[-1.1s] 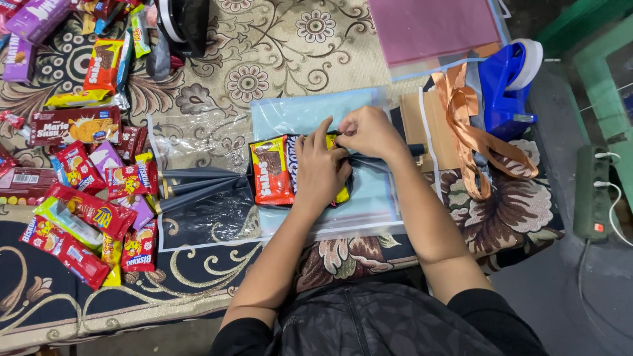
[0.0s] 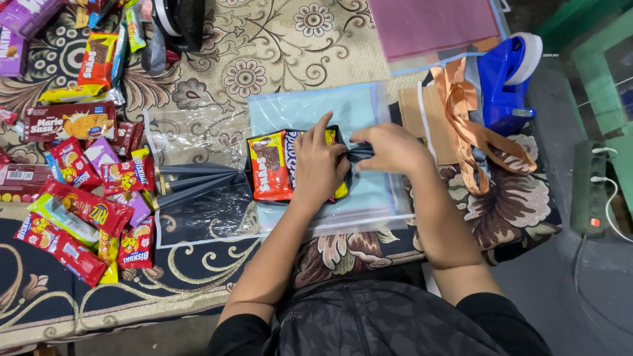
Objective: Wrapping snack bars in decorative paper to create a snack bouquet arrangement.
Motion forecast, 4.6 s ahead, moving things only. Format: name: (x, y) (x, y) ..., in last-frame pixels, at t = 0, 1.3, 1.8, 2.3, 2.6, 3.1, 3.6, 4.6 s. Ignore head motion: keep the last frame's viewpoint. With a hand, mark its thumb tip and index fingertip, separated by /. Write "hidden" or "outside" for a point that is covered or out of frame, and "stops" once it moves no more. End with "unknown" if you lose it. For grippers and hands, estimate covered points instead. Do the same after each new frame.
right hand: (357, 165)/(353, 140) (409, 152)/(404, 151) (403, 168)/(402, 113) (403, 148)/(405, 115) (410, 148)/(415, 115) (415, 133)/(416, 122) (405, 162)/(406, 136) (401, 165)/(402, 150)

